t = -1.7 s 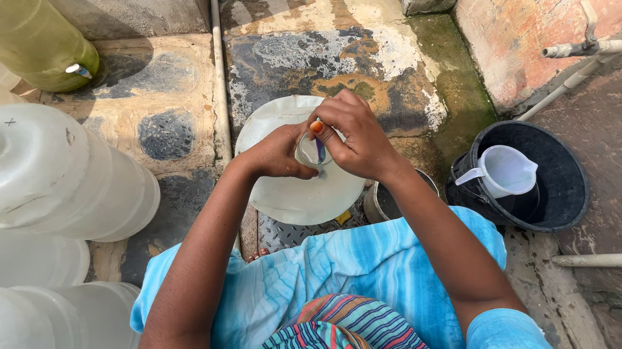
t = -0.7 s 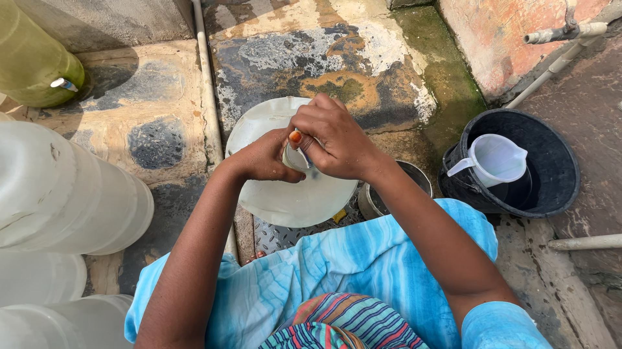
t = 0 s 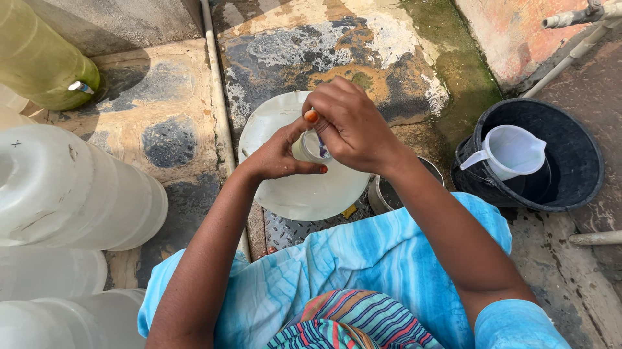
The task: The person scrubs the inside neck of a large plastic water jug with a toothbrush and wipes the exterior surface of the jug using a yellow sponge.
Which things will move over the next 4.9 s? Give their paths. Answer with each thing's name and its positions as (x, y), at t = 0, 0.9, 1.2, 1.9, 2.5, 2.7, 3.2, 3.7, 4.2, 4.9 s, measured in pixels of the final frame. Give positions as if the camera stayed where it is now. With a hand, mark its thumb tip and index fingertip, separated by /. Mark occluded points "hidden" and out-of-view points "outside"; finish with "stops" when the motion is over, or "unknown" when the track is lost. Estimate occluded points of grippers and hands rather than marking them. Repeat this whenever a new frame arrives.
purple and teal toothbrush: (320, 143) (315, 132) (310, 131) (313, 148) (307, 119) (305, 120) (317, 139) (326, 137) (320, 144) (328, 147)
large translucent plastic water jug: (304, 156) (300, 157) (289, 158) (293, 162) (282, 150) (275, 149) (286, 161) (286, 156) (291, 155) (293, 155)
left hand: (323, 173)/(327, 118) (327, 163)/(315, 116) (318, 172)/(316, 119) (322, 179)/(326, 139) (321, 154)/(297, 110) (309, 152)/(293, 105) (316, 182)/(324, 124) (299, 173)/(319, 129) (298, 172)/(320, 131) (296, 172)/(320, 135)
right hand: (309, 117)/(315, 118) (314, 105)/(316, 107) (321, 110)/(315, 114) (313, 141)/(310, 134) (315, 90)/(310, 103) (317, 95)/(310, 105) (322, 126)/(320, 126) (338, 117)/(341, 126) (328, 132)/(331, 133) (349, 147)/(346, 144)

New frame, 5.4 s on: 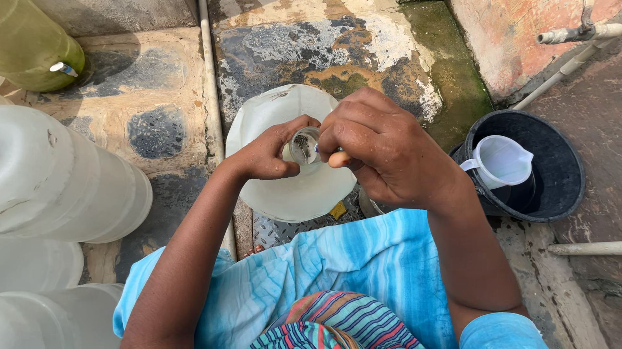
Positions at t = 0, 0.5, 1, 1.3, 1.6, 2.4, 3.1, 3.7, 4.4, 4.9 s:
purple and teal toothbrush: (320, 148) (328, 135) (287, 148) (288, 151) (298, 145) (336, 131) (304, 133) (302, 132) stops
large translucent plastic water jug: (293, 152) (289, 155) (257, 167) (257, 167) (257, 167) (281, 155) stops
left hand: (289, 171)/(316, 135) (288, 172)/(317, 135) (277, 162)/(270, 69) (269, 239)/(162, 163) (300, 174)/(279, 79) (287, 172)/(301, 122) (290, 172)/(301, 124) (291, 172)/(300, 125) stops
right hand: (337, 156)/(338, 149) (337, 110)/(335, 119) (286, 130)/(288, 135) (291, 139)/(288, 138) (297, 131)/(299, 135) (349, 116)/(345, 121) (312, 107)/(317, 118) (309, 106)/(306, 112) (305, 98)/(300, 104) (305, 102)/(302, 110)

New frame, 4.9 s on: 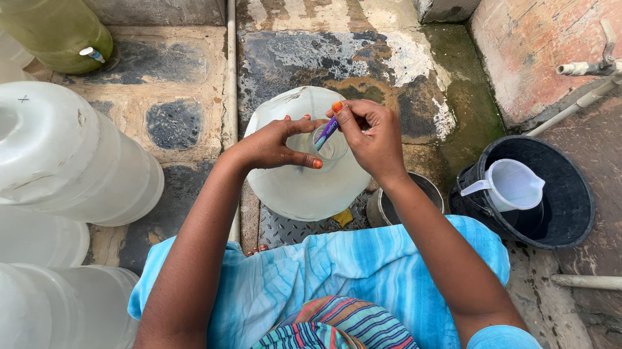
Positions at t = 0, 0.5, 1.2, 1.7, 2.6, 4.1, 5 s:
purple and teal toothbrush: (328, 129) (331, 130) (346, 163) (348, 161) (354, 170) (349, 164) (354, 148)
large translucent plastic water jug: (308, 153) (307, 155) (318, 169) (328, 164) (330, 166) (316, 161) (315, 156)
left hand: (319, 170)/(327, 127) (318, 173)/(329, 129) (330, 197)/(341, 159) (347, 192)/(347, 140) (335, 193)/(350, 162) (322, 188)/(346, 154) (311, 178)/(349, 122)
right hand: (339, 103)/(333, 110) (350, 106)/(341, 109) (341, 147)/(338, 153) (345, 144)/(346, 141) (352, 161)/(348, 156) (349, 157)/(350, 153) (365, 127)/(359, 132)

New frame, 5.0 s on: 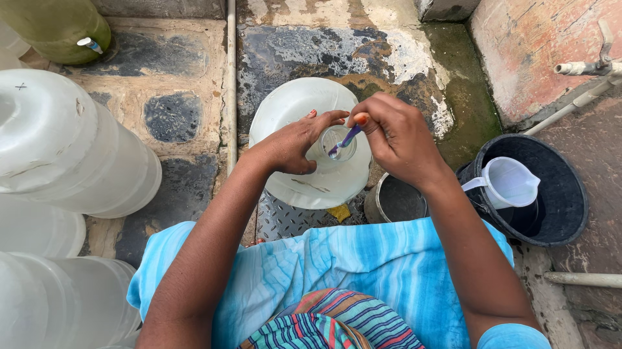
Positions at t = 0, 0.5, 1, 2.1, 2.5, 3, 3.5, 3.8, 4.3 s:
purple and teal toothbrush: (350, 136) (348, 129) (351, 126) (343, 126) (349, 126) (347, 135) (349, 132) (339, 129) (336, 130)
large translucent plastic water jug: (311, 143) (313, 139) (312, 139) (312, 138) (307, 140) (298, 141) (298, 144) (299, 143) (301, 139)
left hand: (308, 168)/(346, 113) (343, 163)/(344, 112) (351, 162)/(341, 118) (345, 157)/(336, 110) (328, 155)/(331, 113) (316, 162)/(330, 118) (313, 174)/(334, 123) (317, 174)/(335, 123) (317, 169)/(332, 118)
right hand: (361, 115)/(355, 120) (352, 97)/(352, 106) (349, 99)/(349, 115) (336, 115)/(334, 119) (361, 116)/(352, 115) (359, 128)/(355, 131) (364, 118)/(359, 127) (346, 106)/(341, 120) (337, 119)/(339, 124)

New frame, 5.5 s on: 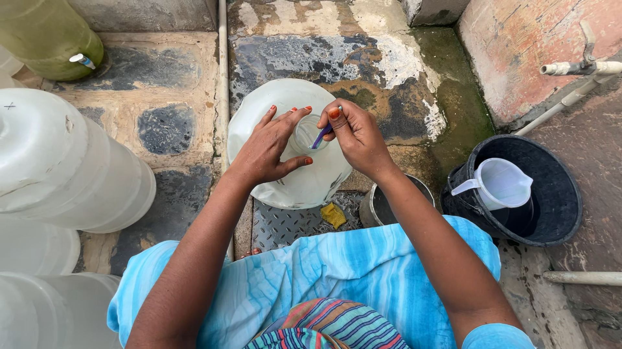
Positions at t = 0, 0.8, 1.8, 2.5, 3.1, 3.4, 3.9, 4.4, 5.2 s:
purple and teal toothbrush: (323, 132) (313, 141) (313, 145) (339, 145) (352, 139) (322, 141) (323, 145) (318, 145) (335, 149)
large translucent plastic water jug: (291, 144) (289, 147) (286, 154) (288, 153) (290, 148) (289, 149) (289, 151) (286, 147) (288, 157)
left hand: (313, 165)/(307, 105) (309, 162)/(300, 121) (297, 185)/(310, 130) (305, 177)/(310, 128) (307, 178)/(307, 124) (311, 168)/(307, 125) (312, 168)/(310, 126) (317, 163)/(304, 118) (315, 176)/(313, 125)
right hand: (328, 111)/(322, 127) (313, 125)/(308, 137) (312, 116)/(314, 131) (360, 121)/(354, 133) (376, 114)/(367, 128) (320, 112)/(320, 128) (320, 120)/(322, 135) (316, 127)/(319, 135) (343, 138)/(343, 140)

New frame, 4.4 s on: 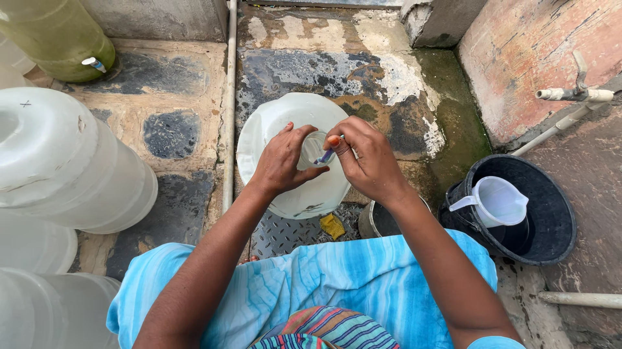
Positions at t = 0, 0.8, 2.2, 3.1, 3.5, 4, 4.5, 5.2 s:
purple and teal toothbrush: (328, 153) (347, 156) (331, 152) (334, 163) (343, 159) (349, 158) (347, 160) (333, 159)
large translucent plastic water jug: (295, 156) (297, 166) (296, 168) (301, 173) stops
left hand: (324, 172)/(314, 128) (323, 185)/(322, 136) (316, 179)/(322, 133) (330, 190)/(339, 148) (328, 191)/(342, 147) (324, 191)/(339, 147) (325, 193)/(341, 150) (338, 193)/(334, 141)
right hand: (328, 137)/(329, 144) (355, 146)/(355, 147) (336, 137)/(337, 139) (325, 144)/(334, 157) (353, 145)/(358, 158) (372, 150)/(373, 162) (362, 148)/(365, 161) (330, 149)/(340, 153)

